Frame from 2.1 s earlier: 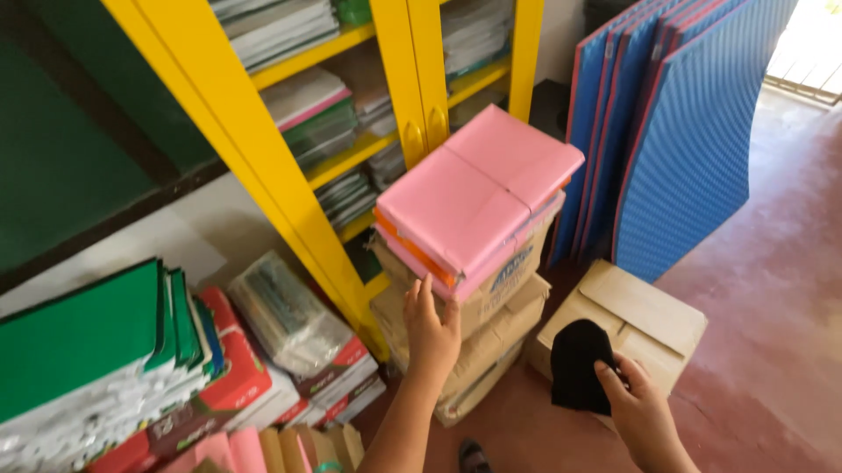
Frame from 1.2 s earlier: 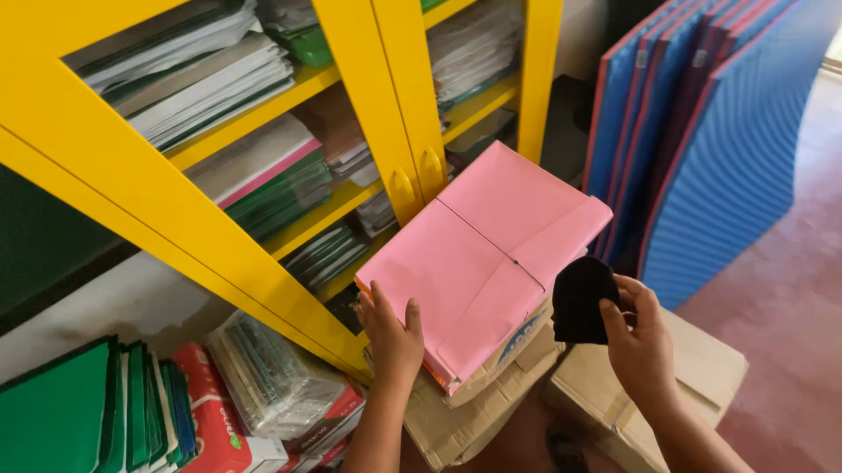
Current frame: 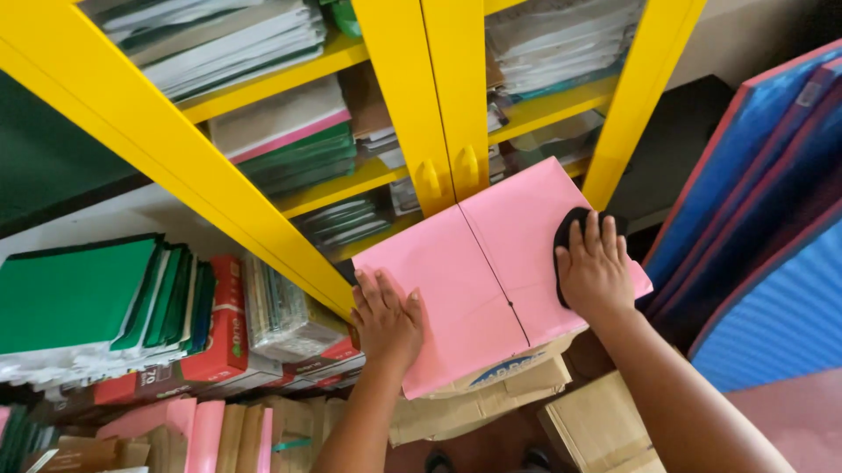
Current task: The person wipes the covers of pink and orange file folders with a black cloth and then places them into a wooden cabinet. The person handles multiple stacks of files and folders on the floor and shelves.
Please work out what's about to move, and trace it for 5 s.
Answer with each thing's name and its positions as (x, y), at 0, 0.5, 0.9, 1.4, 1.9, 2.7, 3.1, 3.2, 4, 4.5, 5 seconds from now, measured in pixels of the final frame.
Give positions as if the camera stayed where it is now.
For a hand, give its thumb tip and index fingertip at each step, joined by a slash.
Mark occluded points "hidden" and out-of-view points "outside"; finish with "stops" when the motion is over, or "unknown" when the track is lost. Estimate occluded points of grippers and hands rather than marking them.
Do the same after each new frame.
black cloth: (574, 250) (526, 260) (511, 204) (554, 200) (536, 236) (490, 316) (481, 251) (479, 240) (419, 358) (398, 262) (527, 204)
left hand: (416, 294)/(379, 274) (415, 301)/(381, 281) (423, 302)/(386, 281) (421, 298)/(386, 278) (422, 301)/(386, 282) (421, 297)/(386, 278) (384, 298)/(366, 281) (377, 304)/(371, 290) (346, 306)/(394, 291) (417, 324)/(382, 298) (438, 337)/(415, 299)
right hand: (555, 252)/(574, 225) (502, 279)/(514, 244) (480, 237)/(492, 209) (524, 205)/(546, 178) (521, 265)/(520, 238) (472, 347)/(471, 303) (455, 270)/(467, 236) (453, 256)/(470, 225) (429, 406)/(406, 376) (402, 307)/(374, 275) (510, 214)/(520, 182)

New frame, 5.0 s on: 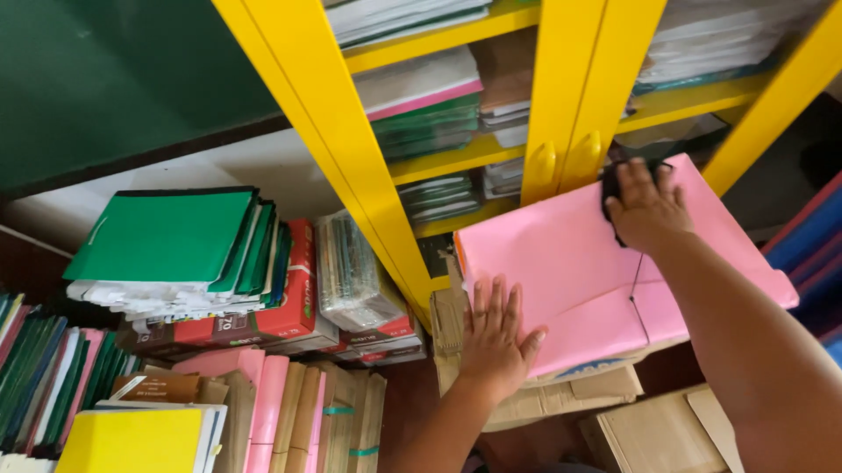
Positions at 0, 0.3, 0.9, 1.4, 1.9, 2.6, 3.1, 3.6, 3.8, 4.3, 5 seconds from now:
black cloth: (631, 191) (591, 222) (645, 294) (676, 292) (694, 220) (615, 202) (697, 207) (688, 262) (637, 302) (680, 286) (593, 305)
left hand: (541, 324)/(510, 281) (550, 327)/(520, 280) (541, 329)/(511, 281) (547, 329)/(516, 281) (552, 329)/(519, 283) (550, 329)/(521, 281) (550, 327)/(516, 283) (548, 323)/(515, 281) (552, 323)/(521, 278) (548, 321)/(518, 276) (559, 301)/(530, 262)
right hand: (610, 200)/(625, 165) (566, 246)/(581, 212) (641, 321)/(641, 302) (654, 310)/(662, 288) (651, 219)/(688, 193) (575, 211)/(597, 189) (670, 210)/(683, 194) (721, 268)/(708, 250) (615, 332)/(615, 298) (652, 313)/(664, 279) (595, 339)/(582, 306)

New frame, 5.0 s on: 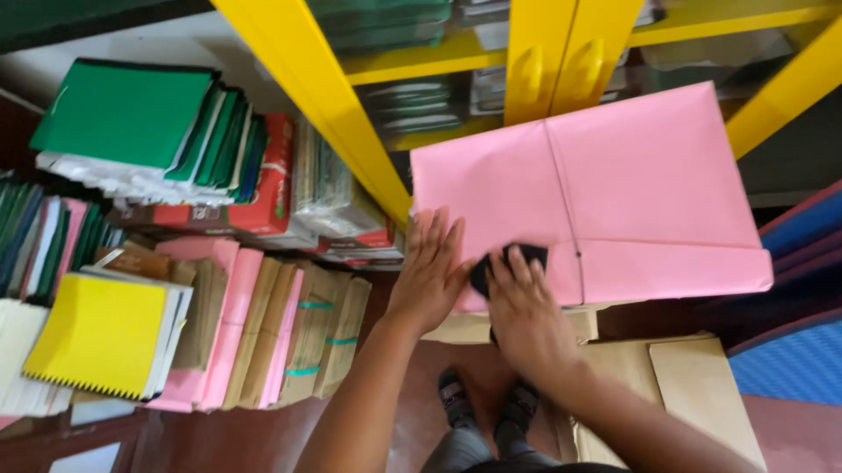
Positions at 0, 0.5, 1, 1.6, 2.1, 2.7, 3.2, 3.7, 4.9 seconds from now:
black cloth: (505, 272) (507, 242) (555, 206) (494, 151) (526, 118) (534, 165) (637, 128) (592, 233) (669, 123)
left hand: (472, 264)/(456, 221) (460, 261)/(419, 223) (458, 259)/(414, 224) (474, 249)/(430, 216) (475, 245)/(432, 214) (464, 245)/(420, 216) (460, 242)/(418, 213) (470, 245)/(422, 217) (468, 248)/(427, 216)
right hand: (499, 305)/(495, 272) (491, 261)/(506, 228) (516, 210)/(550, 182) (466, 173)/(484, 139) (517, 123)/(519, 103) (523, 200)/(533, 166) (619, 132)/(629, 109) (566, 265)/(579, 235) (612, 130)/(653, 107)

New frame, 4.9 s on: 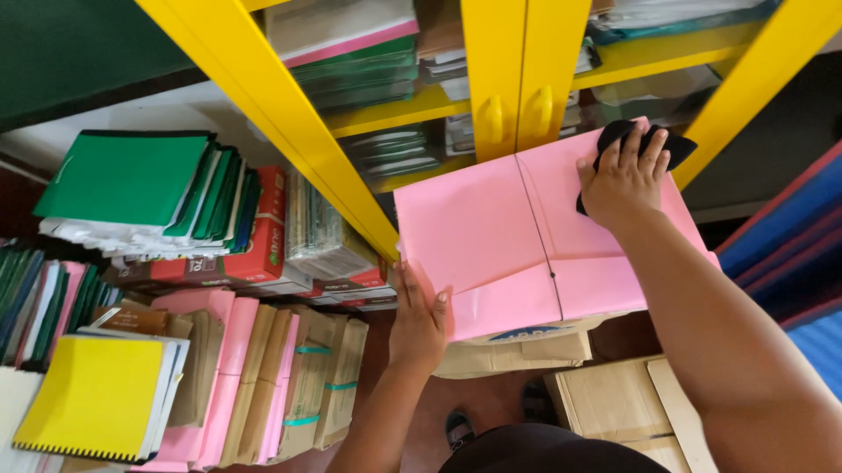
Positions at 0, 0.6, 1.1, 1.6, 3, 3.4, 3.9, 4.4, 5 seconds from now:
black cloth: (634, 152) (630, 130) (512, 262) (468, 176) (436, 269) (559, 216) (505, 246) (471, 300) (604, 169)
left hand: (444, 294)/(403, 264) (444, 287)/(403, 259) (450, 283)/(412, 254) (469, 313)/(421, 275) (465, 324)/(440, 308) (461, 331)/(421, 293) (474, 318)/(439, 282) (464, 278)/(459, 267) (477, 253)/(443, 231)
right hand: (579, 163)/(618, 137) (592, 150)/(613, 119) (522, 298)/(500, 273) (456, 214)/(455, 189) (449, 334)/(427, 288) (562, 244)/(541, 228) (519, 223)/(517, 204) (475, 276)/(458, 277) (595, 194)/(599, 170)

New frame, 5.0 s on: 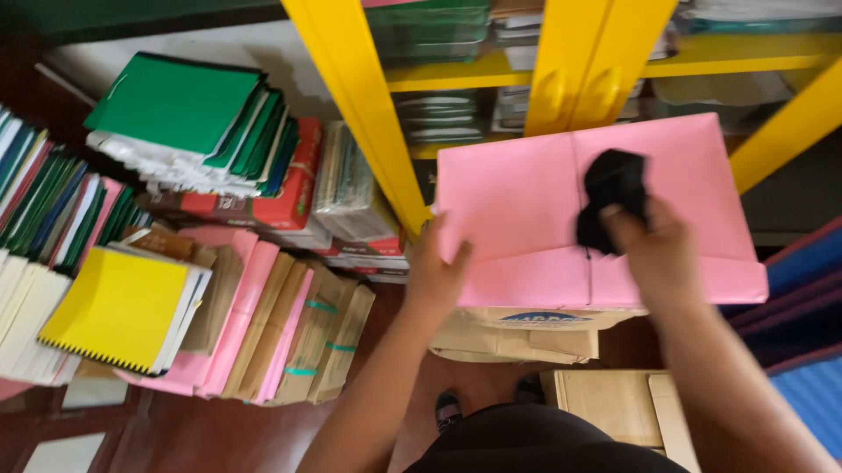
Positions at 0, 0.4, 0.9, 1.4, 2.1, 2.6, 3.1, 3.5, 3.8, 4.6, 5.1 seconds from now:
black cloth: (612, 197) (656, 196) (580, 190) (650, 185) (654, 240) (654, 240) hidden hidden hidden hidden hidden
pink folder with black elastic cord: (589, 217) (560, 208) (487, 221) (493, 225) (499, 281) (479, 352) (428, 425) outside outside hidden hidden
left hand: (474, 247)/(449, 218) (436, 251)/(412, 229) (367, 275)/(366, 257) (371, 267)/(358, 258) (364, 297)/(370, 300) (305, 350)/(321, 346) (311, 454)/(341, 435) outside outside outside outside
right hand: (600, 220)/(610, 200) (657, 204)/(676, 205) (592, 196)/(595, 203) (643, 209)/(681, 180) (510, 334)/(488, 328) (488, 375)/(483, 359) (474, 438)/(465, 354) outside outside outside outside

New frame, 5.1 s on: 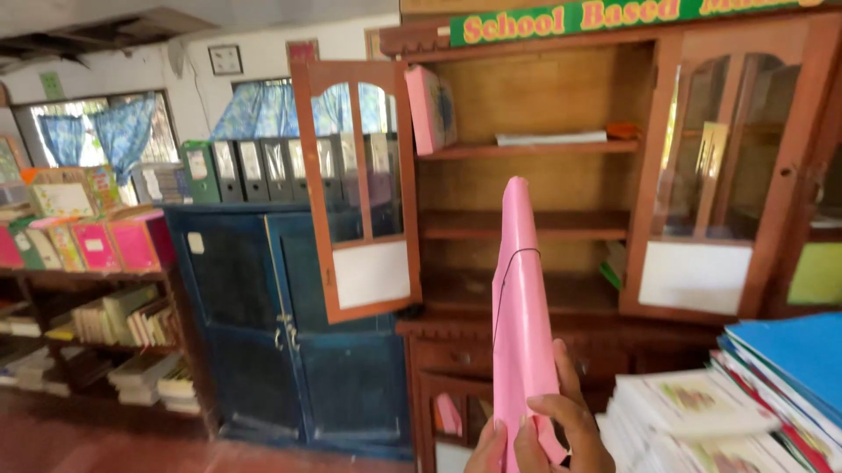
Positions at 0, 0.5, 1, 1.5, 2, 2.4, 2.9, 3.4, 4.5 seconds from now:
pink folder with black elastic cord: (522, 322) (463, 237) (436, 176) (431, 157) (430, 158) (429, 161) (458, 142) (448, 133) (448, 129)
left hand: (497, 427)/(514, 409) (449, 304)/(466, 294) (435, 230)/(450, 226) (432, 204)/(444, 201) (441, 203)/(447, 205) (443, 196)/(455, 196) (457, 174)/(470, 173) (439, 174)/(437, 169) (440, 149)/(426, 137)
right hand: (522, 429)/(532, 413) (445, 294)/(447, 281) (425, 216)/(427, 205) (425, 180)/(423, 166) (417, 163)/(414, 142) (416, 155)/(411, 133) (446, 117)/(449, 102) (449, 157)/(463, 128) (449, 142)/(457, 129)

